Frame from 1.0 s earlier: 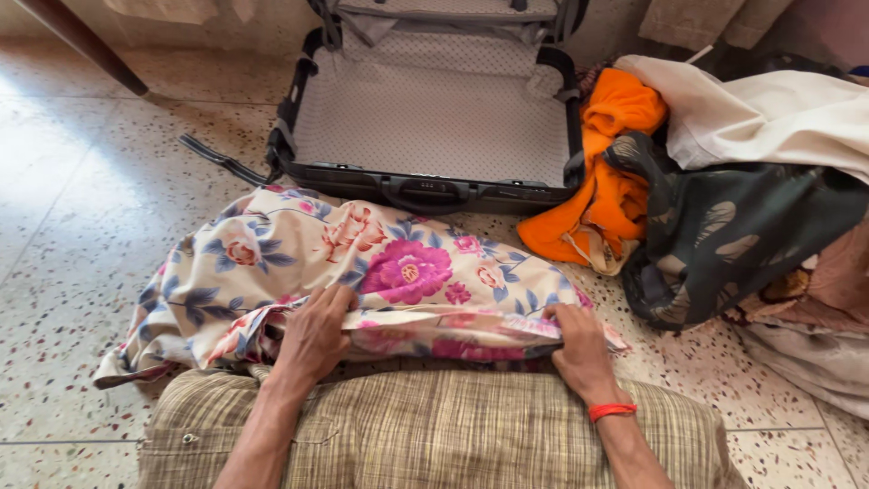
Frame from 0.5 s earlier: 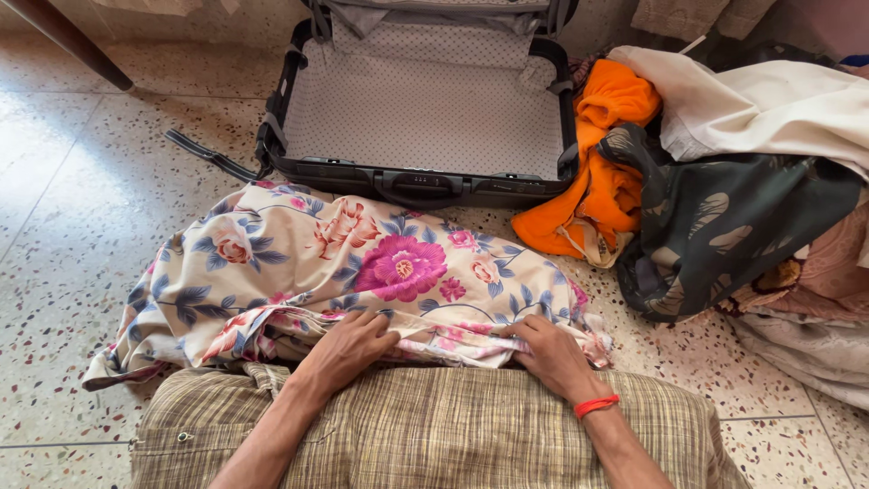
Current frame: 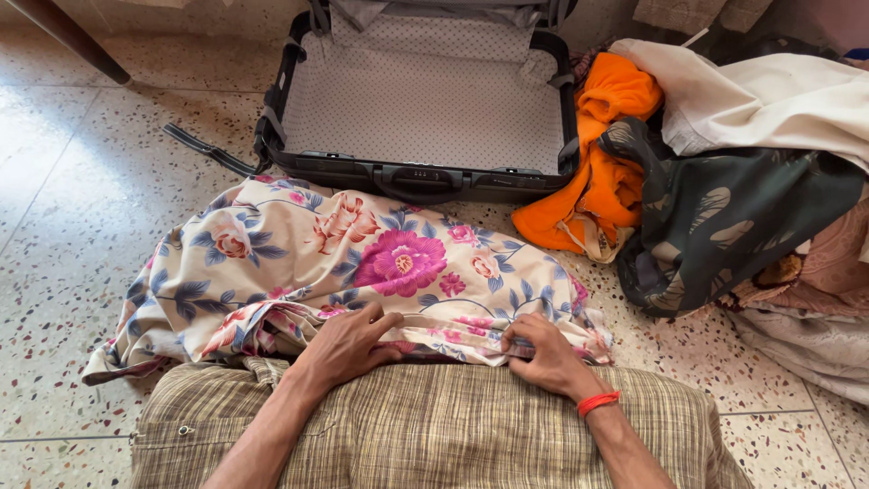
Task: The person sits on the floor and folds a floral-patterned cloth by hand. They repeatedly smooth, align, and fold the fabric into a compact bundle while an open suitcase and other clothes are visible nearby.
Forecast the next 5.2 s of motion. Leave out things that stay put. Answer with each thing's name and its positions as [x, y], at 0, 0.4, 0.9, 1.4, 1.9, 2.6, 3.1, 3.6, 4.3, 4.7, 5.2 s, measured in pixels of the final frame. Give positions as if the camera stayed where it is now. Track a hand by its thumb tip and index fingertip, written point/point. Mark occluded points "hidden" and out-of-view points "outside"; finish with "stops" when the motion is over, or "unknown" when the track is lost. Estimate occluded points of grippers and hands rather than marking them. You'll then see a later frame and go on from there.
left hand: [398, 351]/[396, 316] [371, 336]/[378, 311] [382, 352]/[382, 343] [369, 354]/[375, 349] [377, 346]/[385, 341] [391, 350]/[394, 348] [397, 331]/[404, 304] [390, 317]/[370, 305] [365, 294]/[356, 281] [369, 335]/[362, 328] [394, 312]/[381, 316]
right hand: [514, 359]/[512, 347] [491, 367]/[493, 352] [494, 360]/[490, 347] [485, 364]/[484, 346] [486, 372]/[482, 342] [477, 369]/[469, 349] [496, 343]/[500, 334] [538, 325]/[539, 319] [585, 307]/[585, 285] [579, 301]/[584, 281] [589, 304]/[581, 293]

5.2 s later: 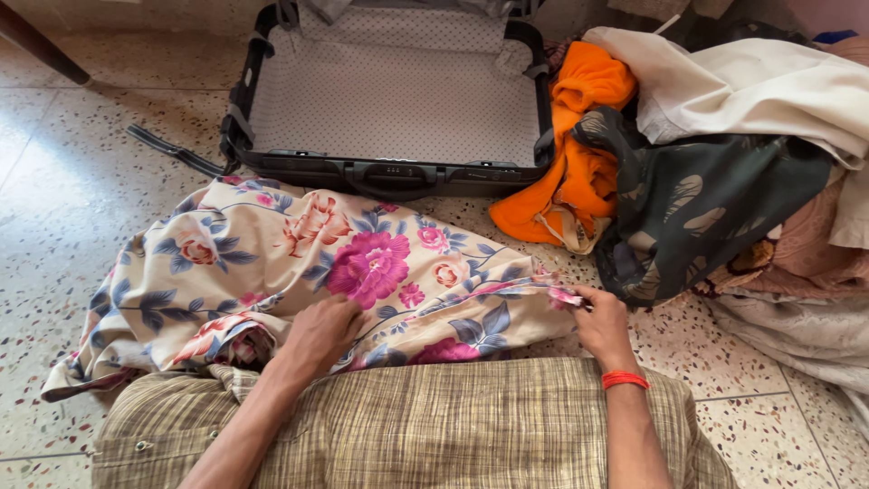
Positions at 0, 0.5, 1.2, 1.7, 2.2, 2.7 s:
left hand: [370, 317]/[357, 321] [517, 284]/[510, 271] [536, 286]/[534, 278] [515, 318]/[506, 306] [503, 327]/[489, 312] [484, 317]/[480, 302]
right hand: [569, 300]/[560, 289] [549, 326]/[546, 313] [552, 296]/[546, 283] [565, 282]/[571, 251] [574, 273]/[579, 250] [583, 268]/[589, 246]

